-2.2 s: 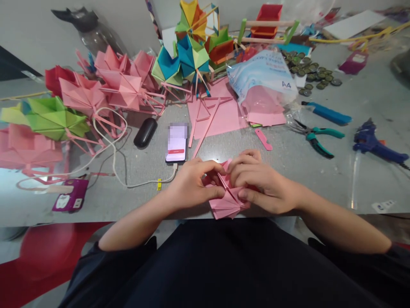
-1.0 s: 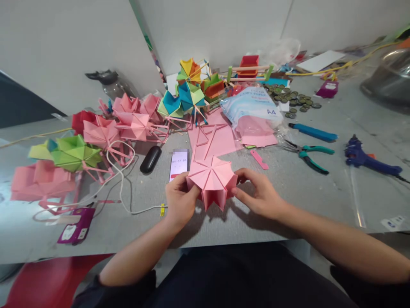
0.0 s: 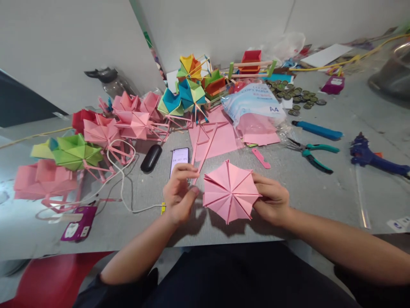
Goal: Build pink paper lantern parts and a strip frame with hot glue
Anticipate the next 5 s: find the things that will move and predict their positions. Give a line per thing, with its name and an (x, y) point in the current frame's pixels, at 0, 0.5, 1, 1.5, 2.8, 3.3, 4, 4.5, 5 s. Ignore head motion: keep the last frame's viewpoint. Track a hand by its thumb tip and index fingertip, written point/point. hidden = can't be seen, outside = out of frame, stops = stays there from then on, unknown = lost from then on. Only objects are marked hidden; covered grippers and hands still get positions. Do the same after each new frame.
pink pleated paper lantern body: (230, 192) (227, 197) (234, 182) (236, 177) (232, 198) (233, 197) (229, 198) (228, 193) (231, 136)
left hand: (198, 188)/(200, 177) (217, 193)/(211, 193) (203, 193)/(202, 179) (214, 187)/(213, 188) (222, 206)/(225, 214) (216, 200)/(223, 207) (212, 190)/(216, 195) (208, 186)/(216, 184) (208, 186)/(211, 189)
right hand: (246, 192)/(236, 202) (239, 193)/(232, 202) (243, 183)/(238, 188) (245, 179)/(244, 184) (229, 193)/(229, 193) (230, 194)/(229, 194) (228, 191)/(224, 193) (227, 185)/(224, 186) (240, 139)/(246, 140)

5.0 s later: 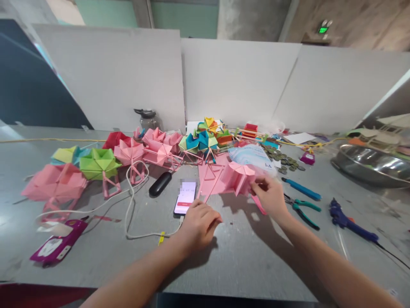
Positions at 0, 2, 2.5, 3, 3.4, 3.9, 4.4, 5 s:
pink pleated paper lantern body: (238, 178) (224, 158) stops
pink paper triangle frame: (215, 171) hidden hidden hidden hidden hidden hidden (231, 204)
pink paper triangle frame: (209, 175) hidden hidden hidden hidden hidden hidden (227, 204)
right hand: (246, 182)/(250, 184) (209, 176)/(211, 171) (209, 180)/(211, 175) (212, 181)/(212, 174) (215, 180)/(215, 173) (211, 184)/(210, 177) (212, 188)/(214, 184) (244, 209)/(240, 213)

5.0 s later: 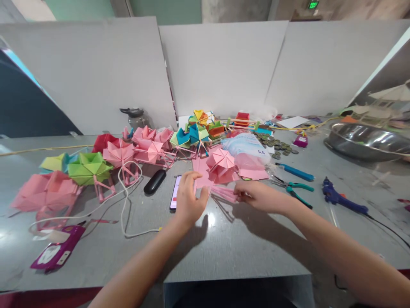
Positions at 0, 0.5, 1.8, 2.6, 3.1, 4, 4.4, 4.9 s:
pink pleated paper lantern body: (221, 164) (220, 152) (216, 153) stops
pink paper triangle frame: (225, 194) (236, 209) (244, 189) (247, 191) stops
pink paper triangle frame: (222, 195) (233, 214) (214, 212) (219, 241) (219, 222) stops
long pink paper strip: (208, 190) (208, 190) (208, 190) (238, 188) (271, 225) (256, 225) stops
long pink paper strip: (197, 178) (197, 178) (197, 178) (197, 178) (197, 178) (197, 179) (199, 187) (206, 189)
left hand: (203, 186)/(203, 178) (210, 158)/(212, 147) (221, 216)/(222, 209) (228, 249)/(233, 230) (222, 218)/(227, 214) (228, 237)/(225, 219) (228, 238)/(224, 222) (228, 237)/(225, 218)
right hand: (239, 198)/(235, 202) (249, 225)/(245, 228) (248, 203)/(246, 205) (232, 187)/(222, 187) (252, 229)/(246, 228) (201, 185)/(197, 186) (199, 186)/(196, 188) (205, 190)/(203, 193)

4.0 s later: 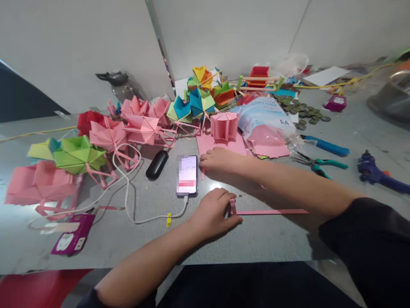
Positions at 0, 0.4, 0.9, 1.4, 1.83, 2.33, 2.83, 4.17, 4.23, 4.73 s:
pink paper triangle frame: (233, 207) (233, 207) (233, 206) (232, 205) (231, 204) (231, 209) (231, 210) (239, 203) (240, 203) (236, 196)
long pink paper strip: (270, 212) (270, 212) (270, 212) (270, 212) (270, 212) (270, 212) (283, 203) stops
long pink paper strip: (203, 160) (206, 168) (214, 171) (233, 173) (320, 200) (283, 204) (281, 200) stops
blue hot glue gun: (381, 175) (381, 175) (381, 175) (381, 175) (381, 175) (381, 175) (381, 175) (380, 172) (380, 172) (270, 212)
left hand: (241, 222)/(237, 203) (241, 221)/(236, 205) (241, 221)/(236, 201) (240, 220)/(234, 203) (239, 218)/(236, 207) (241, 223)/(237, 199) (241, 225)/(236, 198) (236, 200)/(243, 198) (236, 200)/(243, 199) (232, 200)/(240, 201)
right hand: (207, 166)/(203, 167) (205, 167)/(202, 169) (213, 171)/(211, 174) (240, 176)/(231, 184) (289, 208)/(283, 212) (259, 218)/(258, 214) (261, 203)/(259, 207) unknown

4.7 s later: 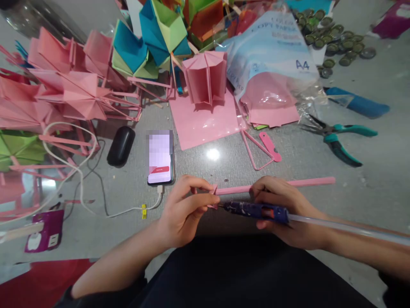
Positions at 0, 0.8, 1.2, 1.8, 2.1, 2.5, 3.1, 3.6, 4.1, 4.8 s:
pink paper triangle frame: (212, 198) (211, 197) (211, 198) (212, 205) (213, 208) (215, 213) (215, 214) (212, 208) stops
long pink paper strip: (274, 187) (274, 187) (274, 187) (274, 187) (274, 187) (274, 187) (274, 187) (280, 200) (286, 205) (279, 206)
blue hot glue gun: (258, 211) (250, 210) (250, 210) (250, 212) (278, 217) (407, 174) outside stops
left hand: (205, 206)/(218, 201) (203, 202)/(219, 201) (208, 206)/(220, 201) (217, 208)/(223, 208) (214, 208)/(221, 204) (212, 207)/(222, 207) (213, 207)/(221, 207) (211, 207)/(220, 206) (210, 205)/(220, 205) (211, 206)/(220, 203)
right hand: (252, 222)/(258, 213) (245, 218)/(256, 214) (244, 218)/(255, 214) (247, 216)/(257, 213) (271, 223)/(267, 214) (390, 190)/(396, 183) (350, 196)/(348, 181) (243, 196)/(237, 198) (239, 199)/(240, 195) (245, 209)/(234, 213)

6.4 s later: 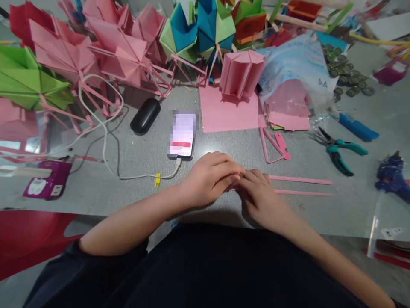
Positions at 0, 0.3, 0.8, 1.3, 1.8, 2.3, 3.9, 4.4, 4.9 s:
long pink paper strip: (282, 192) (276, 193) (276, 195) (276, 194) (277, 193) (291, 194) (315, 197) (320, 194) (319, 190)
long pink paper strip: (282, 178) (282, 178) (282, 178) (282, 178) (276, 171) (279, 170) (285, 184) stops
blue hot glue gun: (393, 177) (393, 177) (393, 177) (393, 177) (393, 177) (393, 177) (394, 178) (392, 177) (352, 184)
left hand: (240, 177)/(243, 177) (240, 176)/(243, 178) (240, 176)/(244, 176) (240, 176)/(244, 175) (239, 175)/(244, 176) (237, 176)/(243, 176) (234, 172)/(245, 171) (233, 171)/(243, 169) (235, 171)/(241, 170)
right hand: (242, 190)/(229, 191) (242, 196)/(232, 194) (231, 190)/(230, 189) (231, 189)/(230, 193) (230, 189)/(228, 193) (238, 186)/(231, 186) (396, 164)/(392, 174) (375, 170)/(384, 180) (324, 200)/(311, 185)

